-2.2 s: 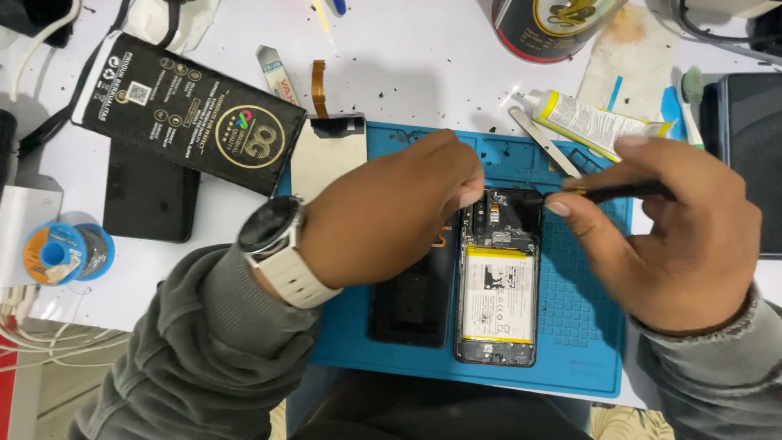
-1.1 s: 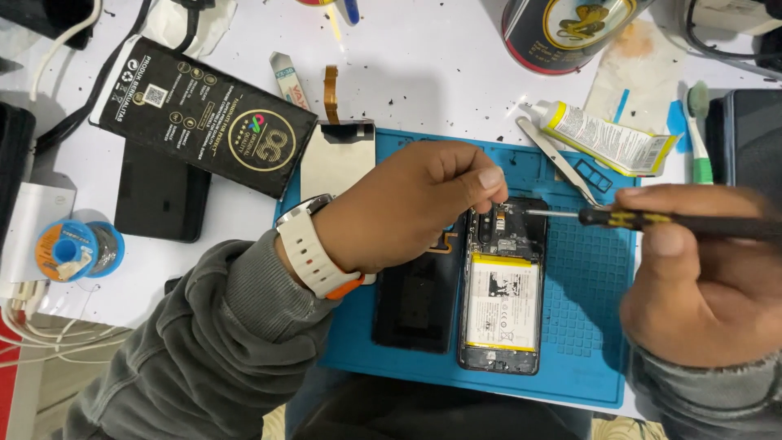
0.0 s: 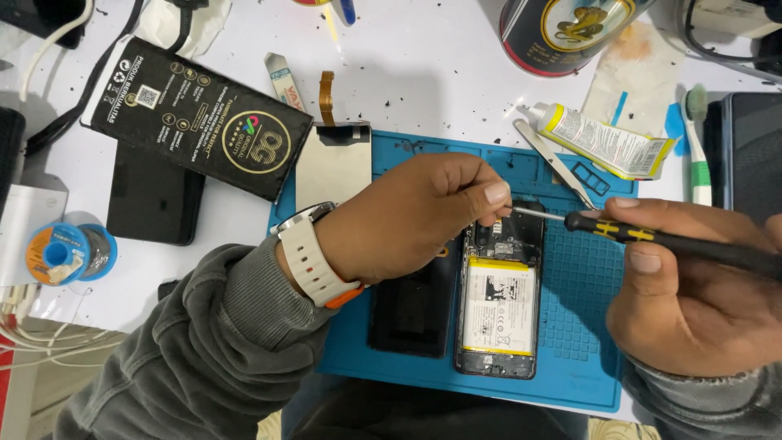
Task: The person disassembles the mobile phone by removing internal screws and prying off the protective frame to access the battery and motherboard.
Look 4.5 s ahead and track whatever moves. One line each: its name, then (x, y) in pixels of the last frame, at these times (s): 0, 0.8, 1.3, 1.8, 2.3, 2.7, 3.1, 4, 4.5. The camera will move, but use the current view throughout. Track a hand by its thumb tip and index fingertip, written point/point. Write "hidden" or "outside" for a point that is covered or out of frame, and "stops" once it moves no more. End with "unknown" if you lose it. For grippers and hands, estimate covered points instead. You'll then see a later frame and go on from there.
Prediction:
black and yellow screwdriver: (651, 237) (690, 220) (681, 200) (653, 200) (634, 203) (642, 196) (637, 205) (674, 213) (648, 236)
left hand: (500, 187)/(502, 218) (498, 177)/(493, 188) (480, 226)/(483, 211) (465, 200)/(469, 181) (415, 298)/(424, 288) (395, 280)/(409, 297) (423, 259)/(444, 275) (485, 159)/(490, 198) (503, 175)/(481, 221)
right hand: (651, 229)/(654, 210) (717, 207)/(655, 203) (663, 188)/(771, 141) (627, 217)/(736, 132) (597, 208)/(673, 154) (624, 215)/(701, 124) (591, 207)/(667, 163) (672, 208)/(640, 194) (634, 226)/(615, 220)

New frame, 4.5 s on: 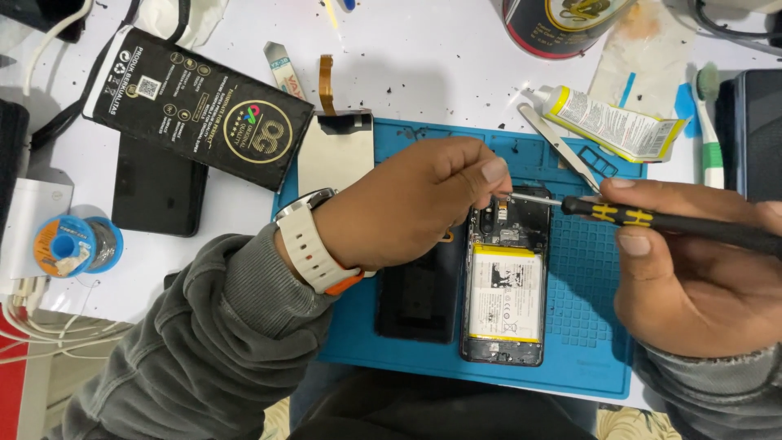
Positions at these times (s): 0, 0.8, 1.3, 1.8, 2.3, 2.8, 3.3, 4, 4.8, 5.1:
black and yellow screwdriver: (650, 220) (652, 219) (638, 222) (638, 216) (604, 221) (597, 219) (598, 221) (601, 222) (645, 192) (656, 195)
left hand: (501, 161)/(480, 208) (497, 168)/(493, 210) (475, 204)/(480, 173) (475, 198)/(474, 190) (462, 185)/(463, 207) (464, 192)/(475, 195) (431, 181)/(445, 156) (447, 196)/(457, 199) (464, 205)/(452, 211) (445, 200)/(430, 219)
right hand: (635, 211)/(617, 205) (639, 212)/(620, 203) (624, 217)/(601, 211) (608, 215)/(595, 204) (569, 232)/(656, 176) (561, 232)/(642, 173) (564, 233)/(647, 173) (567, 239)/(655, 179) (618, 191)/(740, 127) (632, 190)/(612, 202)

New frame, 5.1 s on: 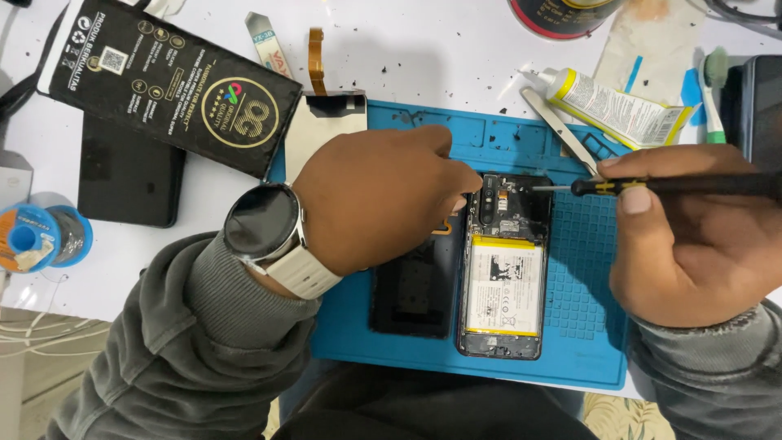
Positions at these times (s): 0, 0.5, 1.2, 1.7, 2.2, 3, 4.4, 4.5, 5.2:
black and yellow screwdriver: (660, 186) (626, 217) (599, 194) (592, 191) (581, 186) (537, 166) (550, 168) (550, 169) (548, 180)
left hand: (439, 189)/(423, 208) (432, 173)/(414, 208) (427, 182)/(425, 203) (423, 185)/(425, 203) (448, 169)/(446, 178) (404, 201)/(418, 205) (397, 202)/(425, 208) (402, 209)/(429, 210) (455, 119)/(433, 141)
right hand: (636, 180)/(613, 192) (592, 226)/(725, 142) (574, 201)/(681, 133) (565, 201)/(662, 136) (544, 205)/(605, 136) (518, 183)/(549, 91) (529, 179)/(558, 104) (535, 188)/(565, 102) (498, 199)/(541, 141)

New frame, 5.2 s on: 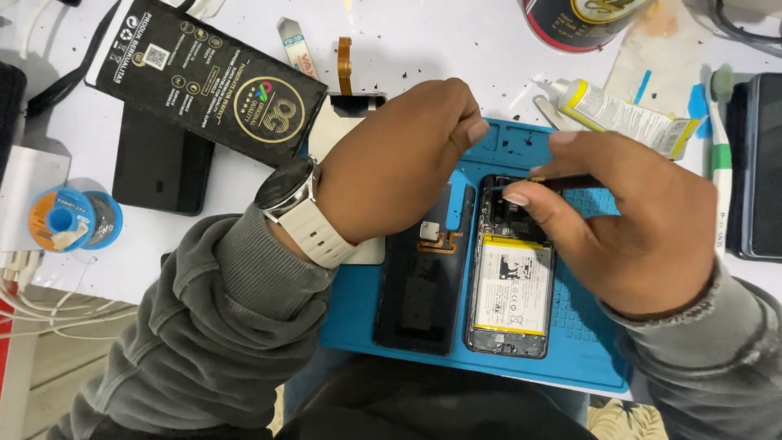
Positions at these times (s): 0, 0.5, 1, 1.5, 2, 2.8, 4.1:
black and yellow screwdriver: (565, 182) (662, 155) (659, 174) (659, 173) (703, 195) (686, 202) (639, 205)
left hand: (477, 121)/(454, 142) (496, 127)/(477, 169) (508, 138)/(496, 177) (504, 140)/(508, 173) (499, 201)/(503, 185) (497, 203)/(500, 206) (429, 155)/(430, 171)
right hand: (514, 199)/(559, 144) (645, 142)/(613, 137) (644, 164)/(621, 162) (637, 164)/(627, 159) (698, 175)/(660, 228) (645, 198)/(776, 117) (607, 220)/(667, 149)

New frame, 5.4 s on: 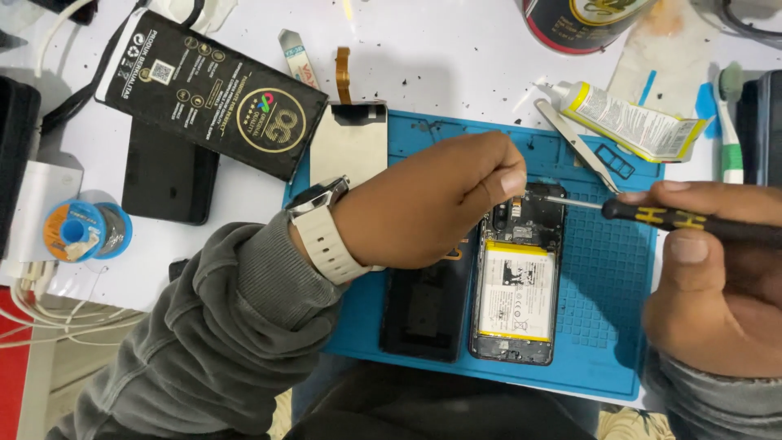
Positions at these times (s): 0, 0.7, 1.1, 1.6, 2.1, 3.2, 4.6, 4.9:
black and yellow screwdriver: (672, 219) (673, 224) (673, 224) (670, 223) (671, 234) (666, 230) (711, 207) (702, 207)
left hand: (507, 174)/(486, 200) (526, 174)/(509, 204) (526, 174)/(511, 206) (528, 176)/(510, 206) (516, 182)/(503, 183) (475, 206)/(477, 189) (488, 238)/(482, 209) (488, 239)/(484, 208)
right hand: (686, 215)/(668, 190) (672, 223)/(664, 197) (680, 221)/(666, 205) (674, 218)/(662, 202) (701, 229)/(669, 212) (659, 218)/(634, 212) (709, 190)/(677, 189) (664, 202)/(647, 195)

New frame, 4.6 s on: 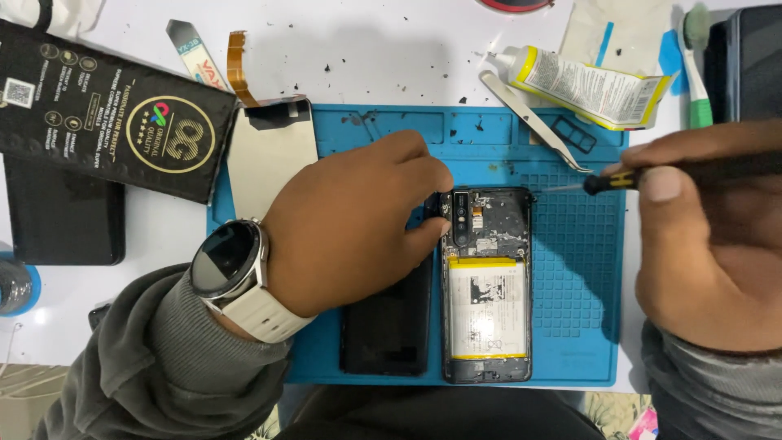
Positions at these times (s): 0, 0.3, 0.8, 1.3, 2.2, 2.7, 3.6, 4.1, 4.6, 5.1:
black and yellow screwdriver: (666, 175) (657, 174) (619, 185) (609, 163) (607, 174) (617, 159) (625, 184) (623, 191) (623, 201) (622, 203)
left hand: (443, 226)/(433, 196) (443, 228)/(435, 194) (410, 186)/(416, 164) (391, 217)/(390, 224) (366, 117)/(360, 139) (413, 106)/(403, 127) (454, 155)/(466, 178) (450, 164)/(460, 193) (452, 168)/(458, 189) (462, 174)/(454, 203)
right hand: (662, 156)/(630, 156) (617, 173)/(602, 165) (594, 193)/(685, 87) (587, 169)/(567, 126) (565, 183)/(645, 116) (595, 176)/(683, 57) (647, 184)/(619, 149) (645, 192)/(624, 156) (640, 210)/(624, 160) (639, 206)/(614, 165)

